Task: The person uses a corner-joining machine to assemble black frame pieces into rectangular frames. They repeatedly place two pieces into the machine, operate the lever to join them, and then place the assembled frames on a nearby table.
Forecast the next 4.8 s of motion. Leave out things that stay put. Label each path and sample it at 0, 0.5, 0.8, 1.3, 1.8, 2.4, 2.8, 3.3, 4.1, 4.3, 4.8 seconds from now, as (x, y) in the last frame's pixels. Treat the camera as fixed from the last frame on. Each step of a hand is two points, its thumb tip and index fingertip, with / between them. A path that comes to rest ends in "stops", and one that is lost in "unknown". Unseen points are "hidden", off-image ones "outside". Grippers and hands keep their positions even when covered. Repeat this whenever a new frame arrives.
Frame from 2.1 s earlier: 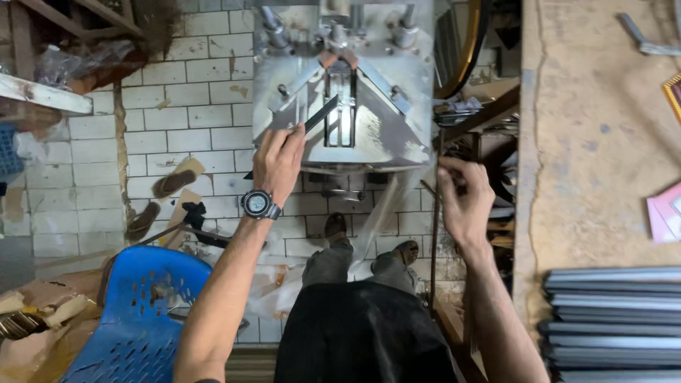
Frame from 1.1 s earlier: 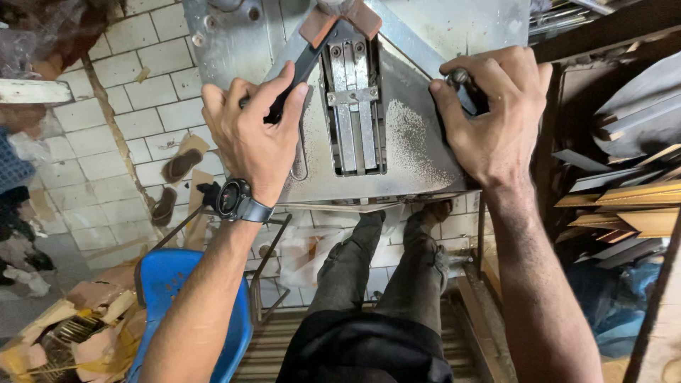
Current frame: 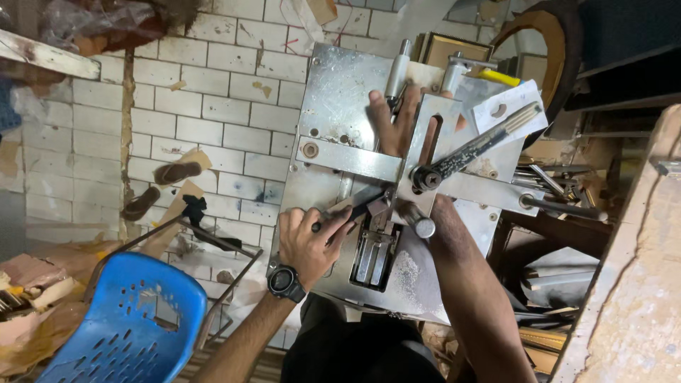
black frame strip: (343, 220) (340, 223) (334, 233) (339, 234) (339, 235) (342, 243) (343, 232) (343, 240) (342, 233) stops
left hand: (349, 224)/(349, 209) (349, 229)/(351, 212) (346, 233)/(347, 218) (346, 236)/(346, 222) (344, 235)/(346, 222) (353, 235)/(354, 214) (348, 237)/(353, 216) (348, 241)/(351, 221) (346, 238)/(348, 218) (348, 235)/(351, 215) (350, 230)/(347, 216)
right hand: (377, 120)/(385, 98) (369, 134)/(365, 121) (373, 126)/(375, 111) (434, 251)/(440, 246) (639, 227)/(588, 201) (440, 69)/(458, 83) (437, 69)/(460, 31) (464, 86)/(452, 79) (471, 85)/(455, 61) (464, 96)/(455, 68) (482, 256)/(486, 231)

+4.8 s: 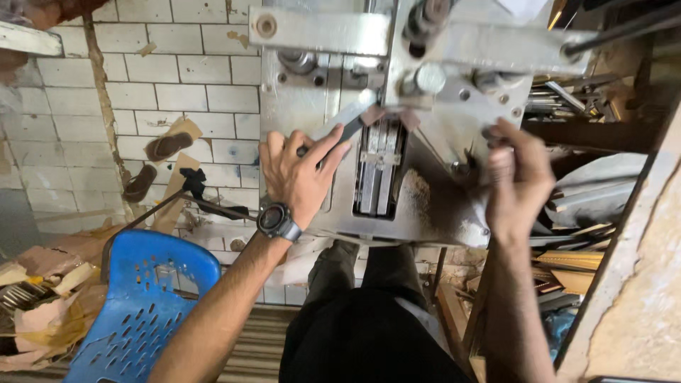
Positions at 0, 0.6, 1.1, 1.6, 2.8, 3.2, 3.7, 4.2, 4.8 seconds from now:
black frame strip: (333, 146) (337, 141) (330, 137) (328, 134) (338, 132) stops
right hand: (500, 144)/(505, 120) (451, 164)/(458, 154) (452, 161)/(458, 153) (452, 157)/(459, 153) (454, 158)/(463, 153) (452, 157)/(461, 157) (454, 156)/(462, 152) outside outside

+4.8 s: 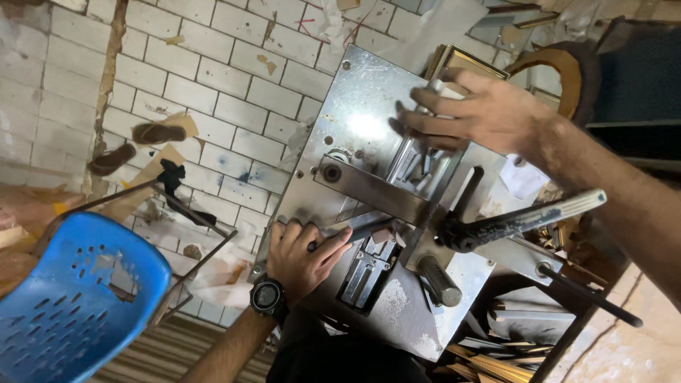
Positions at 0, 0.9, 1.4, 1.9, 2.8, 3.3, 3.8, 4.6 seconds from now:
black frame strip: (343, 237) (335, 244) (336, 243) (337, 250) (340, 232) (342, 233) (346, 232) (347, 230)
right hand: (456, 125)/(411, 128) (409, 129)/(414, 114) (436, 137)/(417, 129) (475, 126)/(484, 124) (429, 276)/(437, 283) (430, 272)/(440, 278) (430, 278)/(442, 284) (433, 281)/(444, 286)

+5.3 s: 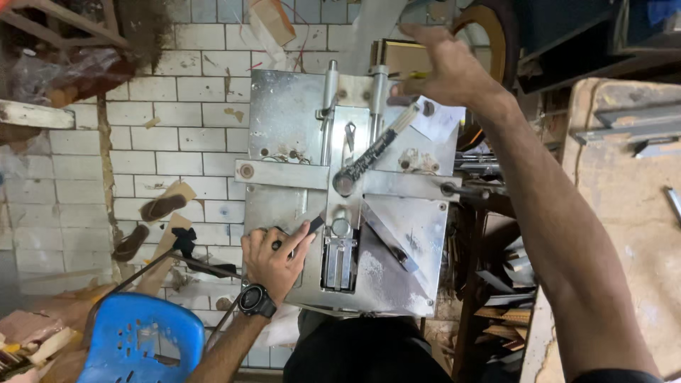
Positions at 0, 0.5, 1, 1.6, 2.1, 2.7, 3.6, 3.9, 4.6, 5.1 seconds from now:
black frame strip: (303, 237) (308, 233) (305, 235) (304, 238) (305, 237) (301, 223) (306, 163) (301, 175) (298, 181) (304, 184)
black frame strip: hidden hidden hidden hidden hidden hidden outside outside (386, 206) (395, 204)
small metal hex key: hidden (391, 78) (405, 82) (409, 77) hidden hidden hidden hidden hidden hidden
left hand: (311, 234)/(307, 221) (311, 240)/(310, 222) (312, 240)/(309, 225) (311, 244)/(307, 228) (312, 242)/(307, 228) (302, 229)/(297, 220) (307, 176)/(307, 161) (304, 186)/(306, 170) (304, 183)/(298, 173) (309, 191)/(304, 177)
right hand: (405, 93)/(412, 37) (397, 82)/(406, 81) (407, 78)/(415, 85) (400, 96)/(426, 71) (388, 89)/(422, 86) (677, 278)/(628, 267) outside outside (393, 217)/(384, 203) (402, 212)/(394, 197)

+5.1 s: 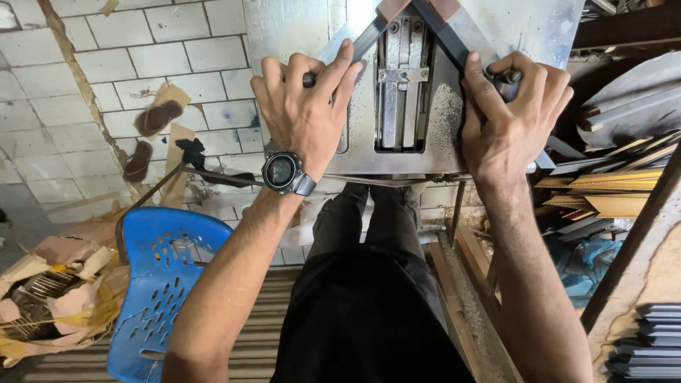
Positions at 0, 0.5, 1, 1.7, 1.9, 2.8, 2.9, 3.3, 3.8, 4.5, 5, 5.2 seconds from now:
black frame strip: (349, 59) (344, 47) (349, 39) (352, 59) (352, 60) (312, 181) (280, 161) (318, 119) (395, 135) outside stops
black frame strip: (477, 77) (475, 69) (477, 71) (482, 76) (475, 86) (416, 300) (421, 295) (492, 325) (572, 256) outside stops
left hand: (356, 70)/(349, 44) (356, 65)/(350, 43) (358, 62)/(347, 46) (368, 61)/(360, 38) (366, 70)/(359, 49) (306, 291)/(280, 303) (262, 334)/outside (338, 382)/outside (472, 296)/(495, 323) outside outside outside
right hand: (486, 86)/(476, 65) (478, 78)/(472, 60) (472, 71)/(474, 60) (465, 67)/(475, 45) (472, 79)/(477, 63) (354, 322)/(343, 337) (404, 357)/(396, 374) outside (583, 317)/(644, 327) outside outside (668, 382)/outside

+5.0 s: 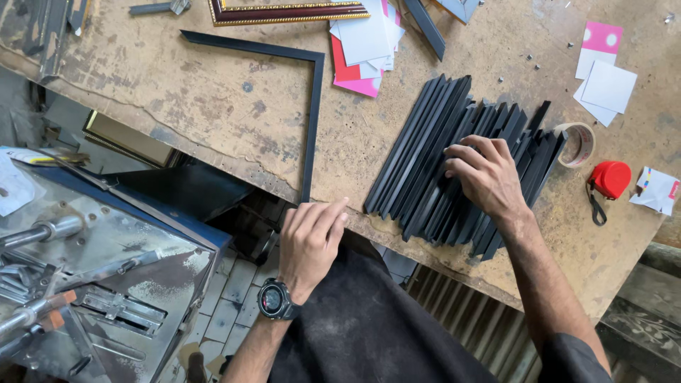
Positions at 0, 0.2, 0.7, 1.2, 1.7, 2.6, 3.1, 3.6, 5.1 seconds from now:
black frame strip: hidden hidden (437, 194) (304, 282) (120, 341) (89, 326) (92, 322) (82, 326) (89, 328)
left hand: (345, 215)/(344, 198) (317, 238)/(315, 223) (265, 312)/(264, 300) (271, 337)/(252, 347) (137, 350)/(117, 346) (96, 317)/(82, 317) (100, 317)/(81, 316) (91, 323)/(76, 322) (96, 324)/(79, 323)
right hand: (451, 167)/(449, 161) (448, 189)/(443, 171) (449, 186)/(431, 174) (336, 290)/(328, 278) (179, 296)/(166, 278) unknown

